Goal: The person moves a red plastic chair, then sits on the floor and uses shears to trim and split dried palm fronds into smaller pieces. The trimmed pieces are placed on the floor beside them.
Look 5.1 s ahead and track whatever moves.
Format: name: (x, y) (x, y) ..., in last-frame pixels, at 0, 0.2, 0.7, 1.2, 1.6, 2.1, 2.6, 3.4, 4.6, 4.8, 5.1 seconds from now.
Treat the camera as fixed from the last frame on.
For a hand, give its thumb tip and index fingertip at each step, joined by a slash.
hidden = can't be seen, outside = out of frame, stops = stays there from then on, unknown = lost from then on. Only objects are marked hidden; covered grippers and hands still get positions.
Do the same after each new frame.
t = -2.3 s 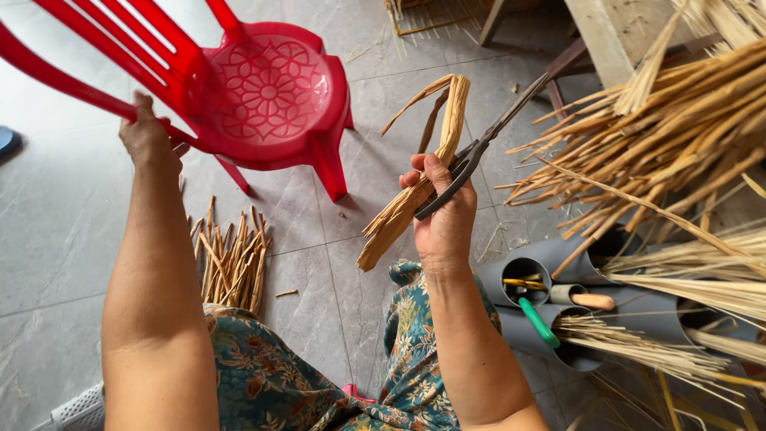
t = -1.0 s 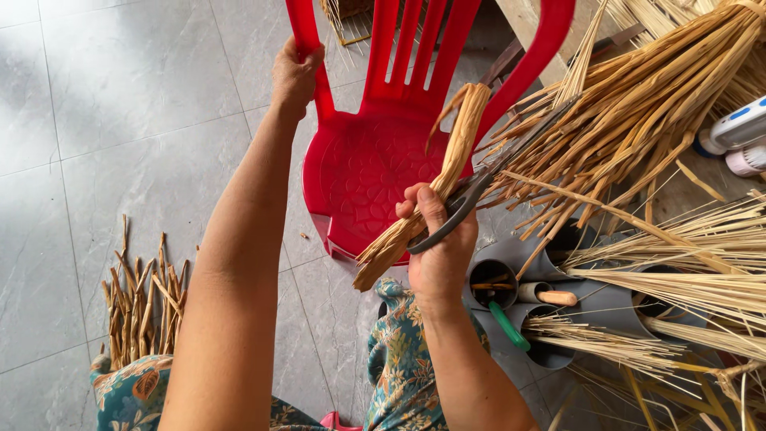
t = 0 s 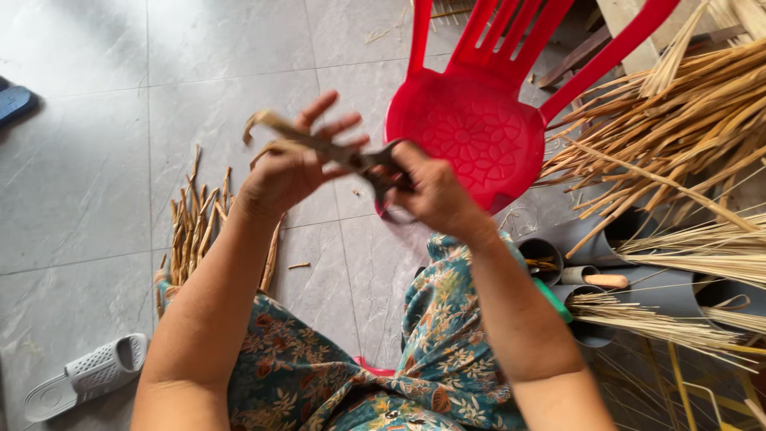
black metal shears: (363, 164) (441, 94) (506, 125) (446, 87) (309, 190) (316, 145) (366, 105) (285, 153) (315, 162) stops
pair of long dried fronds: (329, 150) (365, 109) (477, 127) (455, 118) (479, 136) stops
small bunch of dried fronds: hidden hidden hidden hidden hidden (179, 257) (259, 235) (275, 259) (273, 217) stops
left hand: (309, 162)/(334, 96) (265, 101)/(293, 93) (119, 142)/(128, 135) (244, 293)/(242, 292) (266, 289)/(266, 293) (189, 241)/(197, 248) (240, 255)/(237, 250) (282, 221)/(306, 234) (269, 229)/(286, 232) (275, 233)/(291, 236) (268, 230)/(289, 234)
right hand: (388, 186)/(391, 166) (456, 127)/(466, 111) (502, 143)/(521, 132) (441, 112)/(448, 109) (326, 210)/(329, 193) (307, 170)/(319, 168) (334, 126)/(343, 128) (280, 182)/(291, 180) (315, 167)/(314, 191) (316, 165)/(316, 189) (316, 166)/(321, 195)

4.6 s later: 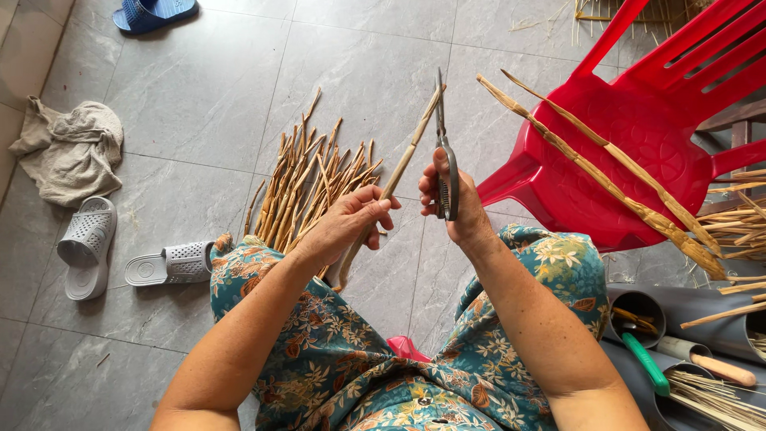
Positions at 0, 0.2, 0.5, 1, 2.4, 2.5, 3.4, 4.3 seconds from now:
black metal shears: (444, 150) (445, 148) (447, 148) (449, 147) (441, 144) (441, 143) (456, 131) (462, 153)
small bunch of dried fronds: (389, 189) (389, 192) (384, 190) (384, 193) (310, 193) (316, 195) (331, 163) (306, 164)
left hand: (384, 199)/(394, 206) (388, 205)/(398, 212) (382, 200)/(395, 209) (381, 202)/(394, 211) (320, 196)/(313, 194) (326, 206)/(321, 204) (351, 153)/(353, 154) (325, 170)/(331, 174)
right hand: (447, 155)/(429, 176) (448, 153)/(431, 174) (447, 155)/(436, 181) (450, 155)/(433, 176) (436, 170)/(448, 171) (435, 169)/(445, 170) (451, 159)/(465, 159) (468, 164)/(453, 181)

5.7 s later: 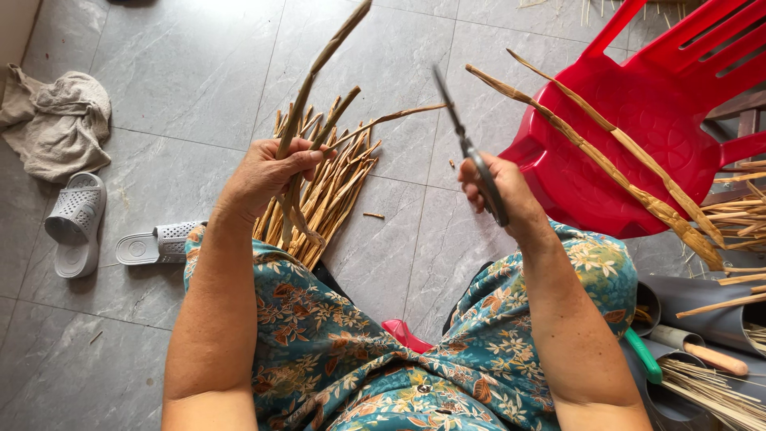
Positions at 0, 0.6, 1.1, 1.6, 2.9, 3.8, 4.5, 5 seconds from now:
black metal shears: (467, 146) (428, 167) (455, 133) (496, 104) (601, 94) (443, 142) (421, 179) (484, 172)
small bunch of dried fronds: (297, 144) (328, 150) (333, 150) (418, 157) (363, 136) (360, 121) (422, 182) (414, 166)
left hand: (318, 154)/(325, 156) (348, 170)/(350, 175) (357, 159)/(364, 170) (424, 180)/(432, 192) (374, 117)/(387, 125) (289, 87)/(325, 106) (416, 197)/(421, 189) (415, 168)/(424, 174)
right hand: (466, 163)/(462, 177) (429, 188)/(433, 198) (441, 160)/(441, 160) (439, 144)/(460, 135) (534, 122)/(545, 104) (458, 170)/(473, 150) (446, 191)/(456, 168) (489, 169)/(519, 136)

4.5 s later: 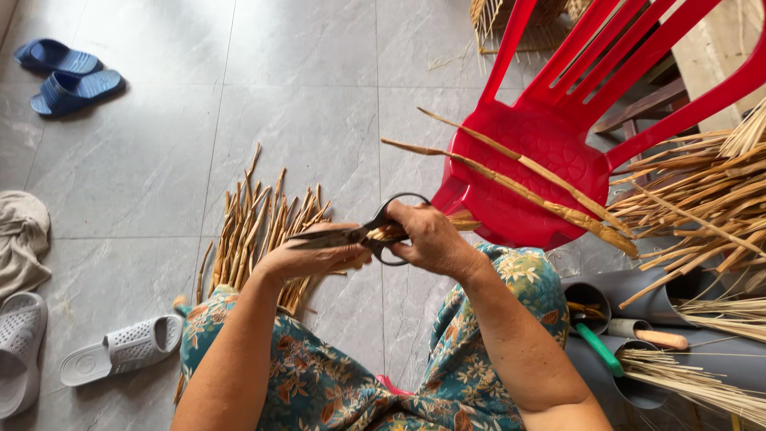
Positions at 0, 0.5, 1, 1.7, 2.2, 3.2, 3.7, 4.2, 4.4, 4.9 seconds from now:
black metal shears: (363, 235) (410, 221) (423, 172) (412, 183) (429, 167) (392, 202) (405, 196) (391, 204) stops
small bunch of dried fronds: (365, 237) (352, 225) (368, 217) (349, 217) (387, 216) (326, 207) (327, 209) (343, 217) stops
left hand: (362, 251)/(367, 243) (356, 226)/(365, 230) (369, 218)/(385, 222) (345, 207)/(368, 215) (399, 249)/(403, 229) (339, 201)/(352, 192) (344, 209)/(352, 196) (360, 222)/(368, 209) stops
right hand: (388, 241)/(390, 220) (414, 216)/(429, 186) (406, 197)/(404, 173) (399, 197)/(390, 184) (391, 207)/(399, 174) (376, 230)/(386, 201) (389, 224)/(406, 215) (384, 227)/(391, 227) (384, 227)/(393, 230) (389, 224)/(400, 237)

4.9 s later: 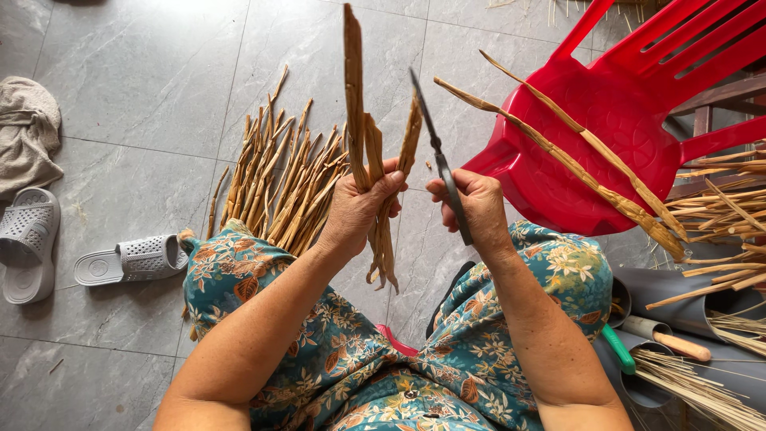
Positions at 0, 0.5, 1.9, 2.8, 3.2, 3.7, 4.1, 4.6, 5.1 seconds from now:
black metal shears: (440, 158) (417, 175) (450, 140) (508, 121) (481, 122) (521, 127) (513, 126) (469, 147) (409, 165)
small bunch of dried fronds: (376, 168) (367, 164) (385, 186) (428, 196) (426, 201) (405, 209) (406, 213) (389, 193) (373, 187)
left hand: (397, 177)/(406, 164) (381, 161)/(395, 144) (403, 176)/(417, 170) (432, 232)/(429, 229) (413, 190)/(425, 163) (422, 206)/(434, 198) (411, 183)/(424, 198) (397, 171)/(403, 173) (372, 155)/(378, 158)
right hand: (430, 182)/(437, 198) (405, 210)/(420, 198) (422, 174)/(427, 166) (462, 158)/(459, 142) (440, 175)/(435, 162) (456, 161)/(475, 137) (452, 167)/(469, 145) (434, 179)/(452, 156) (389, 216)/(418, 185)

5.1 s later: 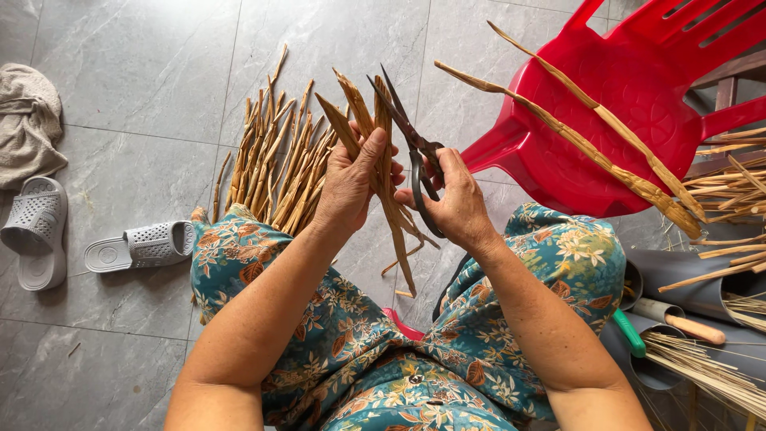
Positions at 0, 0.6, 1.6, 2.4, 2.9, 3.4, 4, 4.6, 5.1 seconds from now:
black metal shears: (414, 144) (415, 144) (477, 127) (419, 166) (417, 164) (415, 164) (434, 159) (463, 142) (464, 148)
small bunch of dried fronds: (377, 168) (375, 166) (367, 162) (374, 167) (381, 171) (382, 171) (393, 179) (413, 194) (403, 196)
left hand: (376, 134)/(381, 137) (372, 132)/(382, 133) (369, 129)/(373, 127) (378, 132)/(385, 121) (392, 145)/(397, 141) (392, 143)/(400, 144) (405, 155)/(413, 154) (402, 151)/(438, 148) (412, 164)/(424, 147)
right hand: (394, 196)/(424, 164) (395, 192)/(431, 171) (440, 168)/(481, 156) (396, 216)/(427, 159) (393, 213)/(425, 155) (394, 208)/(422, 161) (410, 190)/(435, 151) (440, 176)/(457, 143) (442, 167)/(463, 138)

